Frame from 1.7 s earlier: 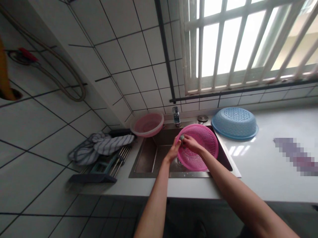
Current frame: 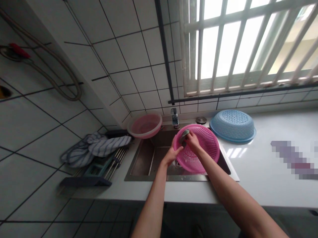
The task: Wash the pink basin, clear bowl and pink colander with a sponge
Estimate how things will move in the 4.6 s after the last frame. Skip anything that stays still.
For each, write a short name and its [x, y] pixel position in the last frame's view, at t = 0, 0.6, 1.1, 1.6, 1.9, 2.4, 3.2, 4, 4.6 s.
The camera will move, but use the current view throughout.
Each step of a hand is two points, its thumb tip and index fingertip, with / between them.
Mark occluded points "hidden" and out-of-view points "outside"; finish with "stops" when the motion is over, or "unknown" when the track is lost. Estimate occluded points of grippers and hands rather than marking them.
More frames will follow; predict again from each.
pink colander: [196, 149] [193, 150] [195, 151] [194, 151] [192, 148] [189, 147] [196, 150] [189, 146] [195, 150]
green sponge: [185, 135] [179, 139] [179, 143] [177, 144] [175, 150] [175, 154] [184, 137] [175, 151] [181, 143]
left hand: [183, 146]/[179, 138] [174, 139]/[179, 138] [175, 140]/[177, 137] [175, 140]/[177, 138] [175, 140]/[177, 136] [176, 141]/[175, 137] [177, 141]/[179, 137] [176, 141]/[178, 139] [178, 142]/[178, 136]
right hand: [184, 133]/[183, 135] [180, 138]/[179, 140] [179, 140]/[179, 142] [178, 141]/[178, 143] [175, 146]/[176, 147] [174, 151]/[175, 151] [185, 133]/[184, 136] [173, 148]/[174, 148] [179, 139]/[178, 141]

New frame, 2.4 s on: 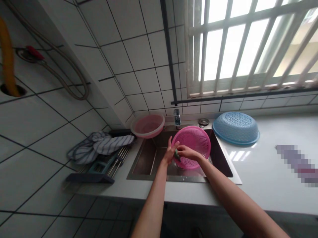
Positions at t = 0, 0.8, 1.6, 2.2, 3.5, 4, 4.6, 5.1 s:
pink colander: [191, 147] [198, 151] [191, 147] [197, 151] [190, 143] [192, 149] [192, 150] [190, 146]
green sponge: [177, 155] [186, 137] [177, 151] [183, 144] [179, 150] [178, 151] stops
right hand: [176, 151]/[177, 151] [187, 134]/[186, 136] [175, 148]/[176, 149] [182, 139]/[180, 141] [175, 146]/[176, 147] stops

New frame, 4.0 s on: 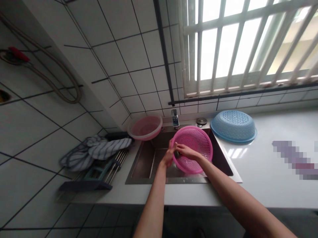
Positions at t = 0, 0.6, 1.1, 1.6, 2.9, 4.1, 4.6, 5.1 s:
pink colander: [192, 149] [191, 150] [189, 147] [188, 146] [198, 152] [195, 152] [195, 151] [193, 154]
green sponge: [177, 153] [176, 154] [176, 154] [176, 153] [186, 139] hidden [186, 139] [188, 138]
right hand: [175, 149]/[174, 150] [175, 148]/[175, 149] [174, 149]/[174, 151] [173, 148]/[173, 149] [186, 135]/[185, 138] unknown

